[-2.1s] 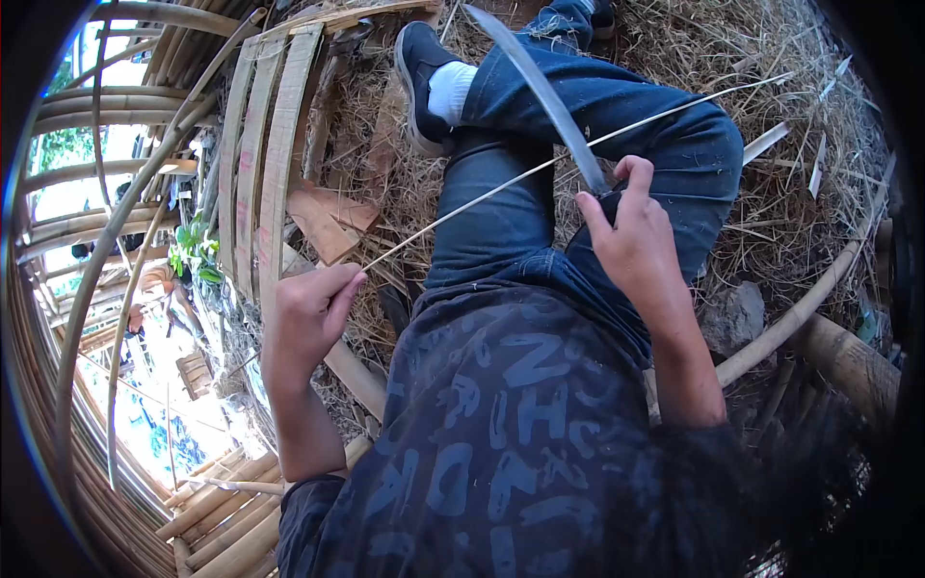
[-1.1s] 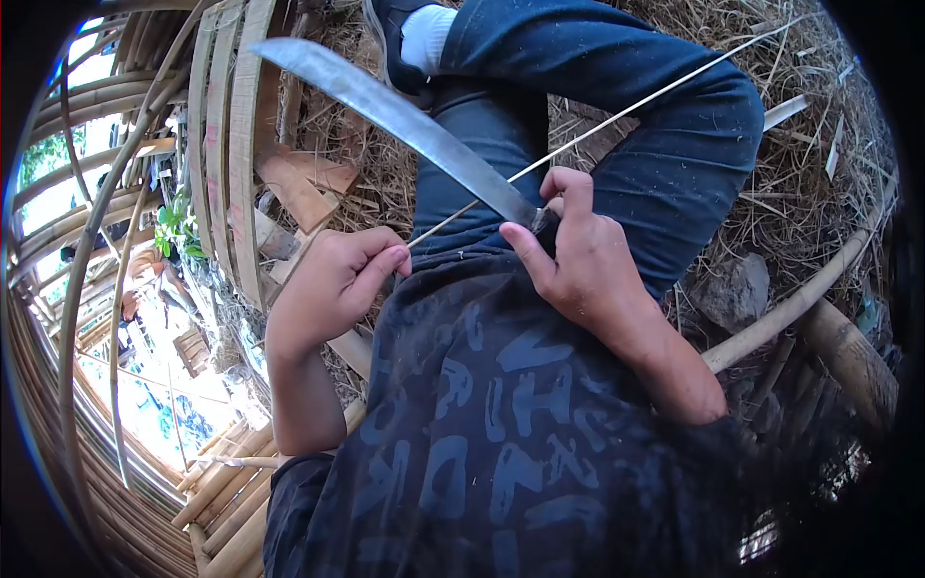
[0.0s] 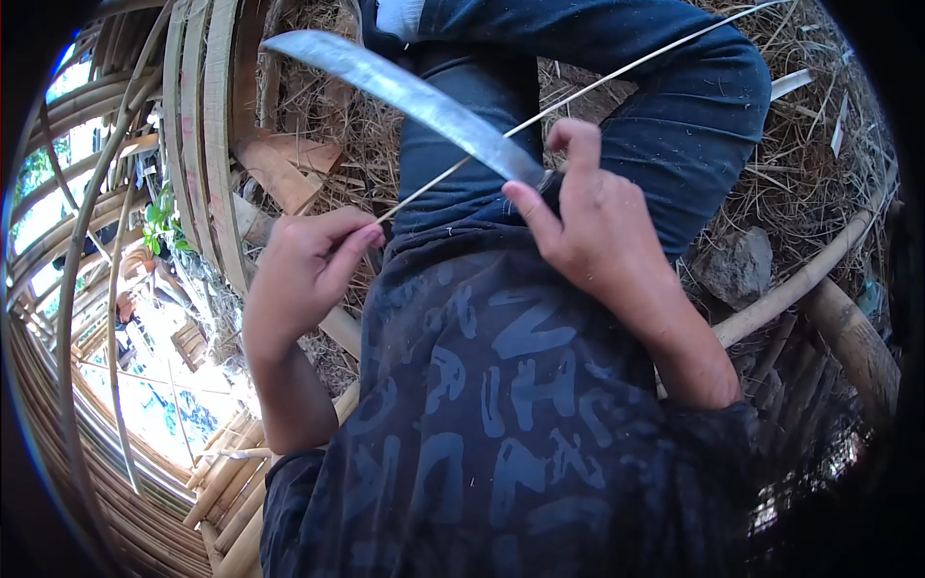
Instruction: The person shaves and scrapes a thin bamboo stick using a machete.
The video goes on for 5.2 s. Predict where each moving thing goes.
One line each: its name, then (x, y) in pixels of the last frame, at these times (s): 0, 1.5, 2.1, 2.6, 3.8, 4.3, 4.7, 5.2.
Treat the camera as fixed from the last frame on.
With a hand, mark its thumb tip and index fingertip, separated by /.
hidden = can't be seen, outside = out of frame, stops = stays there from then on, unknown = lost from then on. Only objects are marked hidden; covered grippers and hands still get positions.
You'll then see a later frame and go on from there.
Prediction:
machete with black handle: (434, 110) (557, 27) outside outside hidden outside outside hidden
thin bamboo stick: (542, 114) (379, 183) (304, 268) (236, 262) hidden (50, 144) (106, 111) (249, 73)
left hand: (371, 230)/(375, 234) (340, 227)/(332, 220) (297, 282)/(290, 281) (201, 312)/(181, 306) unknown
right hand: (520, 186)/(561, 146) (606, 129)/(630, 88) (537, 144)/(543, 80) (505, 130)/(577, 46) unknown

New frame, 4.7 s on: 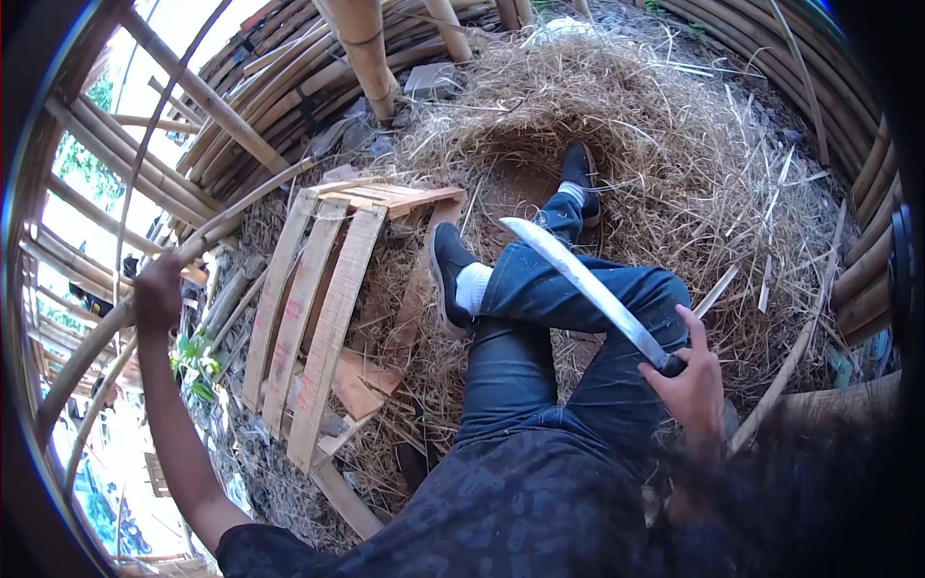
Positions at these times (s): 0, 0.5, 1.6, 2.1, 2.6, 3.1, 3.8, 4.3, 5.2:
machete with black handle: (596, 293) (625, 242) (558, 266) (593, 267) (586, 278) (509, 309) (488, 333) (588, 227) (545, 279)
thin bamboo stick: (383, 307) (474, 339) (534, 396) (555, 423) (581, 419) (581, 394) (578, 408) (593, 403) (585, 405)
left hand: (175, 261)/(174, 262) (422, 382)/(409, 391) (485, 432)/(478, 442) (524, 449)/(514, 457) (558, 439)/(560, 462) (566, 404)/(556, 433) (558, 422)/(539, 451) (563, 425)/(547, 452) (568, 429)/(551, 439)
right hand: (649, 371)/(685, 306) (659, 350)/(666, 336) (632, 367)/(651, 345) (620, 382)/(632, 351) (597, 398)/(600, 391) (597, 395)/(622, 363) (598, 386)/(629, 359) (633, 344)/(653, 339) (618, 376)/(644, 363)

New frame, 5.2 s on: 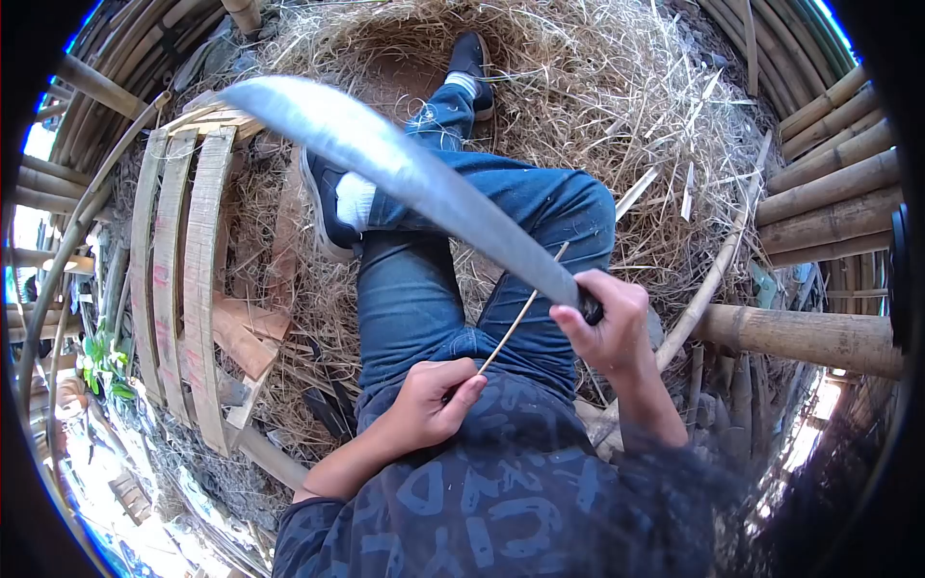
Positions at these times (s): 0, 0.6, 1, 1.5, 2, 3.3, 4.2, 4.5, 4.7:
machete with black handle: (426, 185) (408, 250) (441, 236) (456, 212) (413, 238) (393, 235) (387, 287) (379, 302) (394, 253)
thin bamboo stick: (500, 347) (497, 345) (500, 342) (501, 341) (499, 342) (501, 348) (502, 353) (505, 365) (507, 361)
left hand: (484, 380)/(464, 395) (482, 375)/(466, 386) (483, 373)/(466, 385) (480, 371)/(472, 375) (483, 374)/(472, 383) (485, 378)/(471, 387) (488, 377)/(477, 390) (487, 387)/(475, 409) (488, 391)/(471, 418)
right hand: (540, 310)/(572, 288) (530, 331)/(566, 312) (543, 312)/(584, 309) (550, 296)/(582, 294) (535, 308)/(566, 284) (528, 322)/(556, 291) (526, 334)/(562, 279) (530, 350)/(580, 272) (535, 339)/(587, 260)

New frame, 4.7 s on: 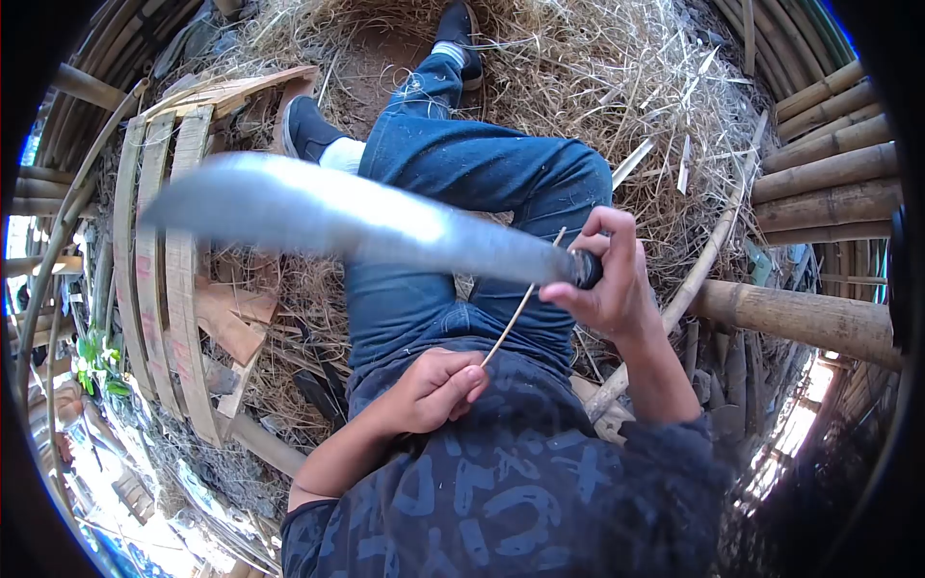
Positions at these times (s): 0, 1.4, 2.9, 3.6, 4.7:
machete with black handle: (376, 224) (346, 225) (346, 296) (335, 318) (375, 169)
thin bamboo stick: (502, 338) (492, 334) (474, 336) (486, 298) (480, 329)
left hand: (482, 371)/(465, 401) (465, 357)/(434, 390) (458, 340)/(433, 375) (455, 339)/(432, 369) (458, 347)/(437, 380)
right hand: (532, 314)/(587, 229) (526, 303)/(580, 225) (491, 339)/(538, 268) (469, 350)/(511, 283) (506, 275)/(559, 226)

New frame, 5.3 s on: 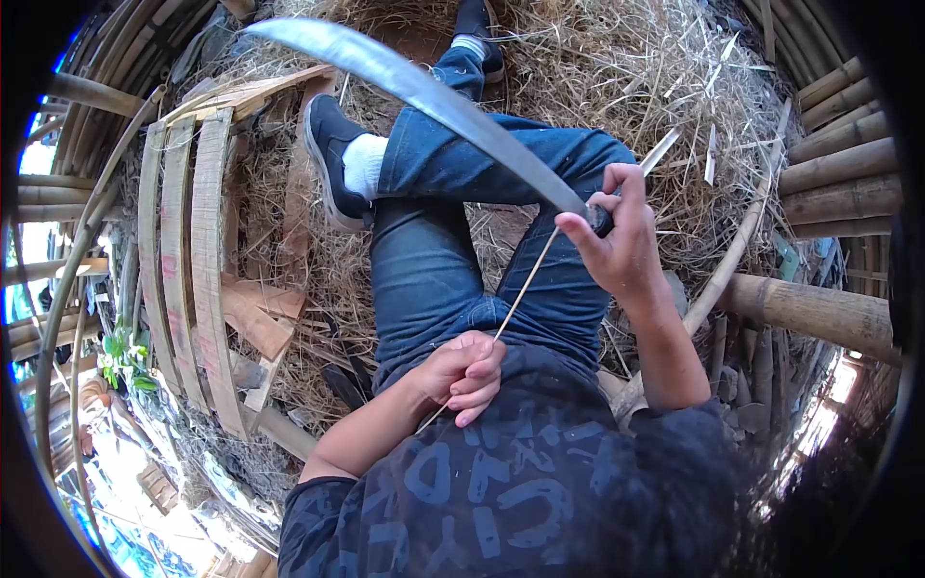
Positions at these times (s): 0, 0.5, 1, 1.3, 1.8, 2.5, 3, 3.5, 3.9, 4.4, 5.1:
machete with black handle: (448, 110) (526, 137) (608, 128) (674, 115) (777, 164) (780, 213) (799, 217) (836, 227) (828, 215) (860, 232) (414, 212)
thin bamboo stick: (509, 316) (517, 308) (502, 315) (493, 310) (490, 292) (487, 221) (488, 283) (504, 314) (510, 338) (535, 276) (570, 243)
left hand: (484, 335)/(461, 371) (507, 320)/(506, 354) (480, 345)/(485, 367) (444, 354)/(447, 355) (406, 329)/(407, 325) (440, 250)/(419, 237) (407, 315)/(391, 307) (385, 355)/(378, 353) (381, 379)/(369, 375) (471, 327)/(471, 325) (503, 370)/(512, 384)
right hand: (551, 224)/(607, 184) (539, 272)/(573, 214) (571, 236)/(586, 209) (618, 210)/(622, 196) (735, 193)/(735, 183) (763, 203)/(761, 214) (787, 210)/(786, 221) (828, 225)/(828, 240) (828, 219)/(825, 222) (840, 238)/(824, 219) (555, 306)/(603, 239)

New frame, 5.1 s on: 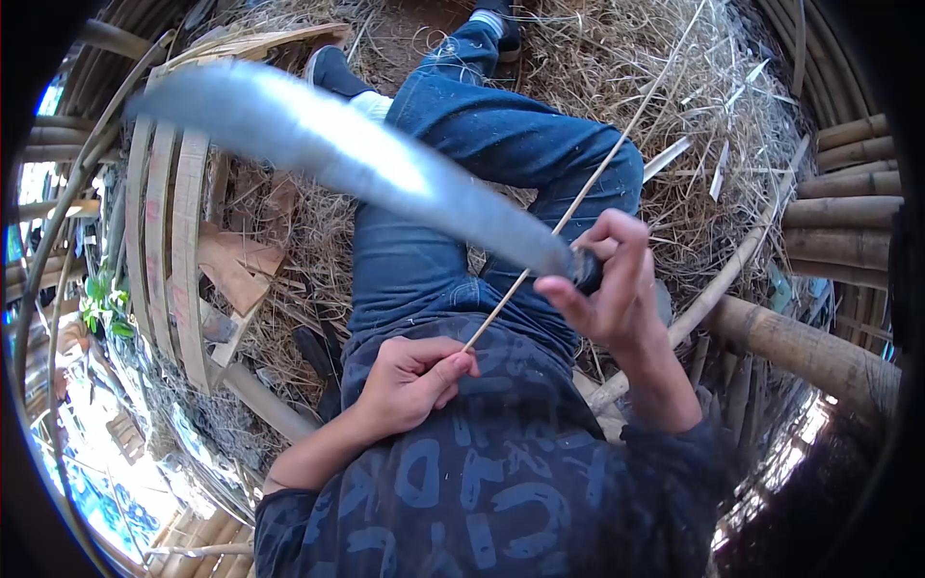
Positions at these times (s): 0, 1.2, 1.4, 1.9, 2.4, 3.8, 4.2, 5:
machete with black handle: (390, 173) (334, 335) (343, 237) (323, 274) (355, 196) (355, 241) (390, 169) (379, 219)
thin bamboo stick: (556, 231) (567, 221) (562, 215) (561, 231) (567, 222) (534, 209) (544, 206) (530, 203)
left hand: (465, 356)/(474, 372) (464, 320)/(462, 356) (456, 319)/(450, 359) (460, 333)/(451, 368) (465, 346)/(456, 377) (460, 312)/(461, 346) (474, 332)/(467, 364) (461, 321)/(463, 339)
right hand: (529, 295)/(593, 231) (479, 366)/(542, 293) (494, 330)/(573, 263) (482, 346)/(551, 277) (517, 301)/(599, 240) (481, 328)/(547, 275) (505, 289)/(574, 252) (508, 285)/(574, 242)

